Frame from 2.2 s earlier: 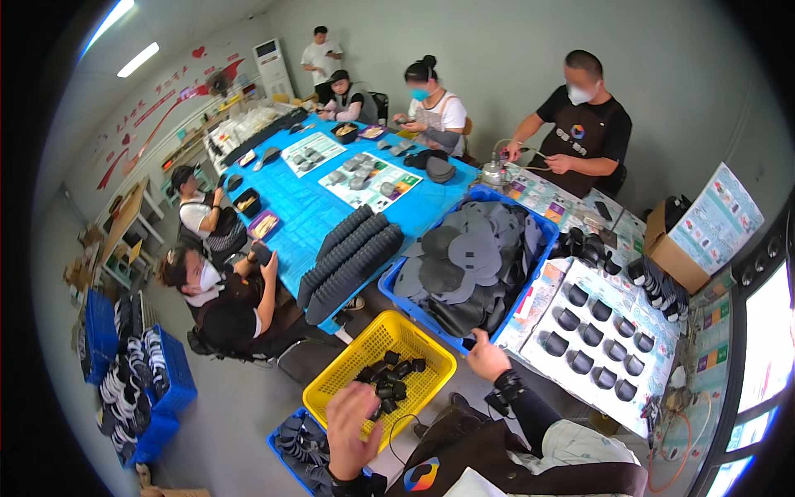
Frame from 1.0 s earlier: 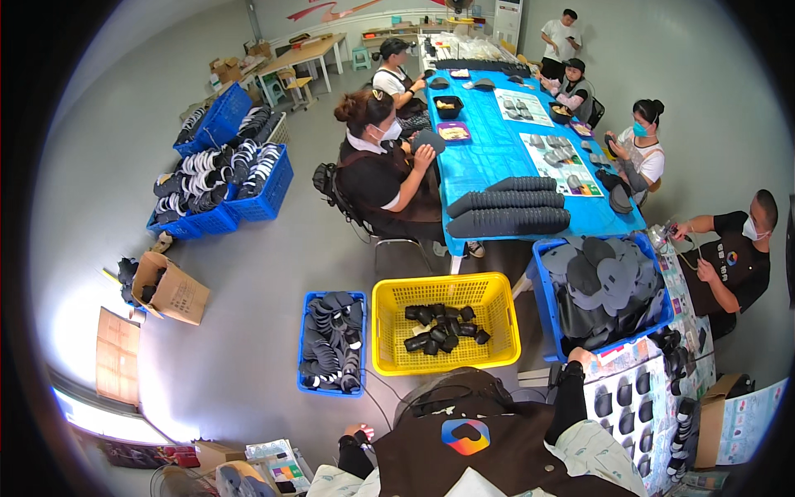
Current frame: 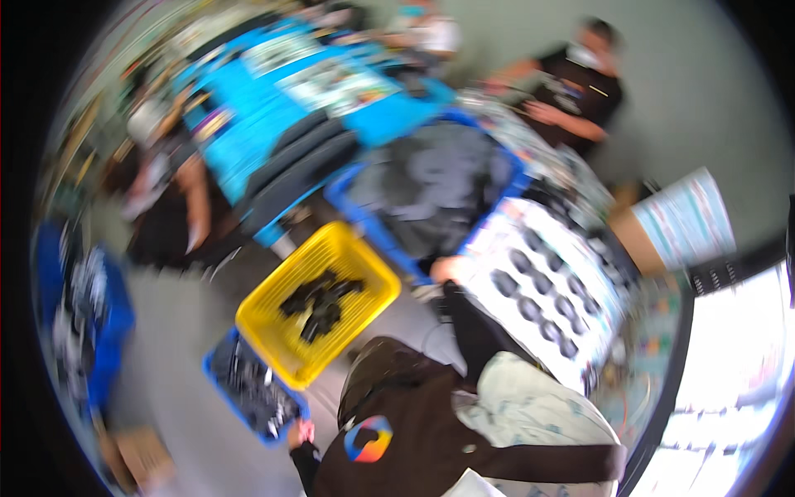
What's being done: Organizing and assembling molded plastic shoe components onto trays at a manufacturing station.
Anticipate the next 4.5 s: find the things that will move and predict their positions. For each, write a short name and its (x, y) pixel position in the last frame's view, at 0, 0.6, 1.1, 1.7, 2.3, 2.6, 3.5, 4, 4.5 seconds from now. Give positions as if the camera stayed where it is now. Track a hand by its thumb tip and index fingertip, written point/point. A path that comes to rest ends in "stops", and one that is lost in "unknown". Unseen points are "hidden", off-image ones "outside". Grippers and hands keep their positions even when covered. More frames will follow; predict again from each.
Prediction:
black molded shoe cap: hidden (524, 191) (524, 191) (514, 193) (507, 217) (499, 215) (502, 213) hidden hidden
left hand: (308, 415)/(309, 409) (353, 322)/(354, 325) (487, 256)/(483, 242) (501, 203)/(502, 193) (501, 216)/(497, 207) (490, 213)/(488, 201) (488, 216)/(487, 220) (513, 216)/(517, 205) (520, 183)/(520, 178)
right hand: (443, 259)/(457, 254) (451, 300)/(450, 307) (509, 352)/(508, 353) (518, 392)/(515, 395) (516, 369)/(515, 371) (516, 365)/(515, 367) (516, 360)/(515, 363) (517, 359)/(515, 362) (509, 367)/(508, 370)

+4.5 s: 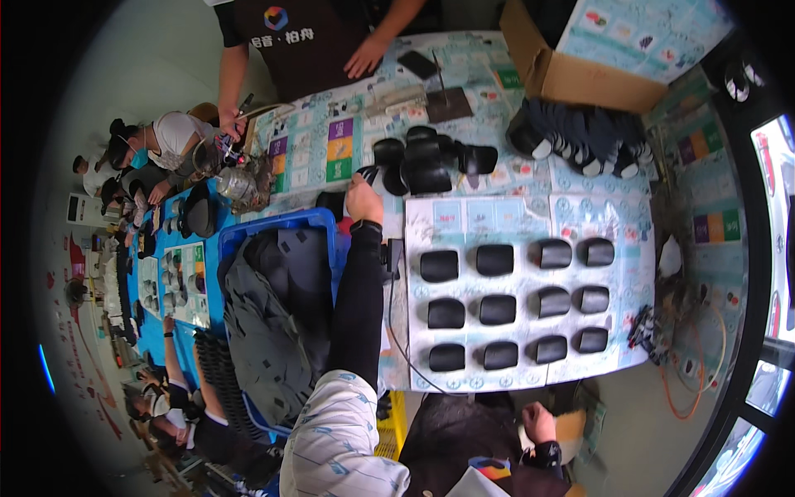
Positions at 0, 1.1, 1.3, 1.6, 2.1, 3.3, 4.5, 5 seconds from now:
black molded shoe cap: (365, 176) hidden hidden hidden (352, 253) hidden (364, 267) (364, 267)
black molded shoe cap: (427, 179) (427, 179) (427, 179) (427, 179) (427, 179) (422, 183) (371, 311) (373, 309)
left hand: (359, 186)/(352, 181) (345, 180)/(324, 166) (334, 202)/(324, 199) (344, 204)/(330, 193) (370, 261)/(339, 233) (418, 203)/(403, 176) (369, 305)/(359, 305) (378, 314)/(349, 324)
right hand: (522, 407)/(524, 406) (526, 395)/(528, 395) (525, 399)/(527, 399) (521, 399)/(523, 400) (517, 389)/(519, 388) (534, 404)/(537, 402) (534, 394)/(537, 393) (532, 393)/(535, 393)

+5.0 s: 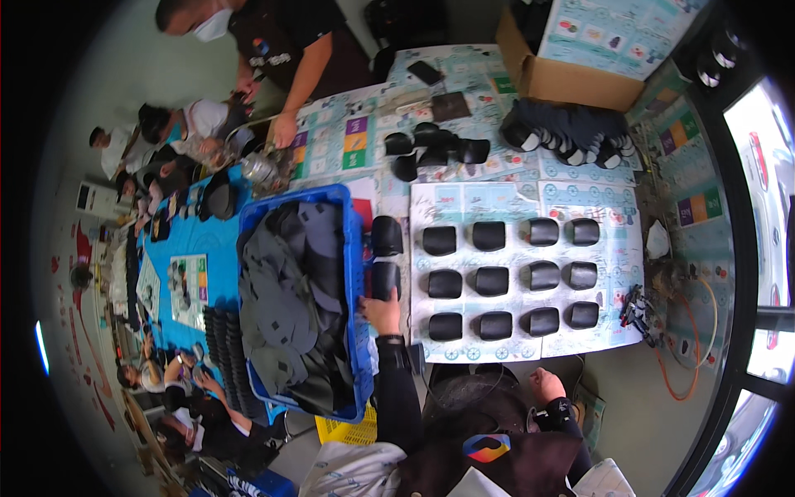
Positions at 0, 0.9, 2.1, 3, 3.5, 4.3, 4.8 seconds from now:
black molded shoe cap: (473, 150) (477, 148) (389, 283) hidden hidden (380, 287) (380, 287)
small stack of black shoe caps: (405, 168) (405, 168) (405, 168) (397, 163) (427, 156) (473, 247) (503, 370)
left hand: (389, 287)/(361, 295) (477, 151)/(467, 154) (378, 286)/(389, 290) (414, 172)/(401, 169) (423, 163)/(423, 155) (463, 241)/(460, 232) (494, 353)/(503, 345)
right hand: (532, 374)/(535, 375) (528, 412)/(532, 415) (497, 332)/(501, 320) (538, 375)/(540, 374) (538, 378)/(538, 378) (541, 363)/(547, 351) (508, 361)/(518, 350)

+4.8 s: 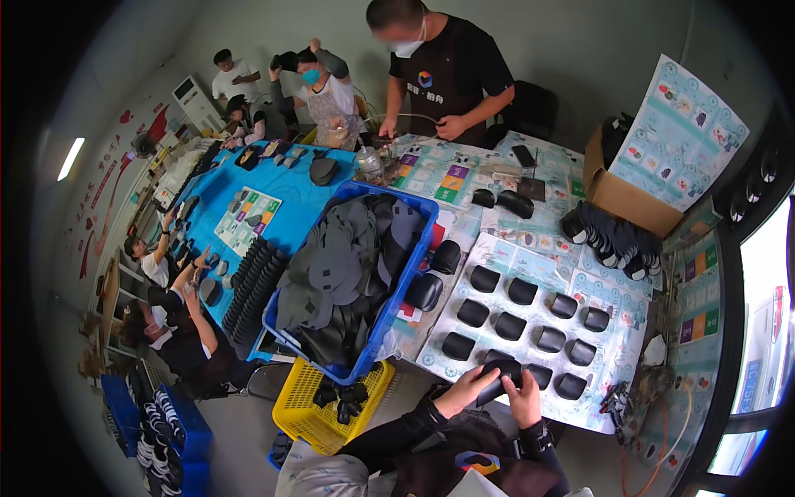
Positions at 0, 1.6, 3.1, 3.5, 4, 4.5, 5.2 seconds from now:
printed teal and white tray sheet: (213, 190) (213, 190) (330, 298) (338, 280) stops
small stack of black shoe caps: (497, 379) (412, 331) stops
black molded shoe cap: (483, 198) (483, 198) (483, 198) (483, 198) (483, 198) (479, 198) (514, 202)
left hand: (494, 366)/(501, 368) (412, 337)/(409, 346) (302, 372)/(301, 361) (311, 346)/(309, 344) (479, 267)/(468, 253) (476, 202)/(473, 202) (513, 221)/(520, 210)
right hand: (501, 381)/(511, 377) (539, 405)/(540, 404) (507, 405)/(509, 405) (522, 410)/(523, 410) (520, 419)/(523, 417) (526, 449)/(528, 449) (521, 445)/(522, 446)

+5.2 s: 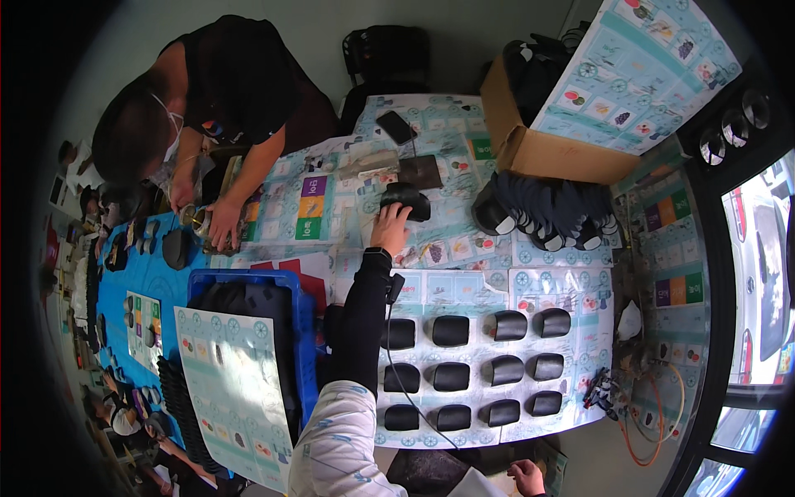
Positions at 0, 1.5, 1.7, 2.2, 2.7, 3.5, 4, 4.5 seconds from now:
black molded shoe cap: (397, 203) outside outside (376, 465) (346, 408) (328, 415) stops
stack of black shoe caps: (411, 203) outside outside (380, 466) (347, 409) (330, 416) (336, 420) (336, 420)
left hand: (404, 226)/(409, 208) (432, 495)/(416, 472) (420, 493)/(416, 472) (376, 460)/(380, 449) (359, 405)/(366, 414) (349, 419)/(352, 412) outside outside
right hand: (513, 466)/(514, 463) (434, 494)/(438, 473) (430, 490)/(428, 474) (379, 454)/(390, 434) (356, 401)/(354, 384) (335, 402)/(340, 379) (367, 458)/(366, 452) (350, 466)/(349, 463)

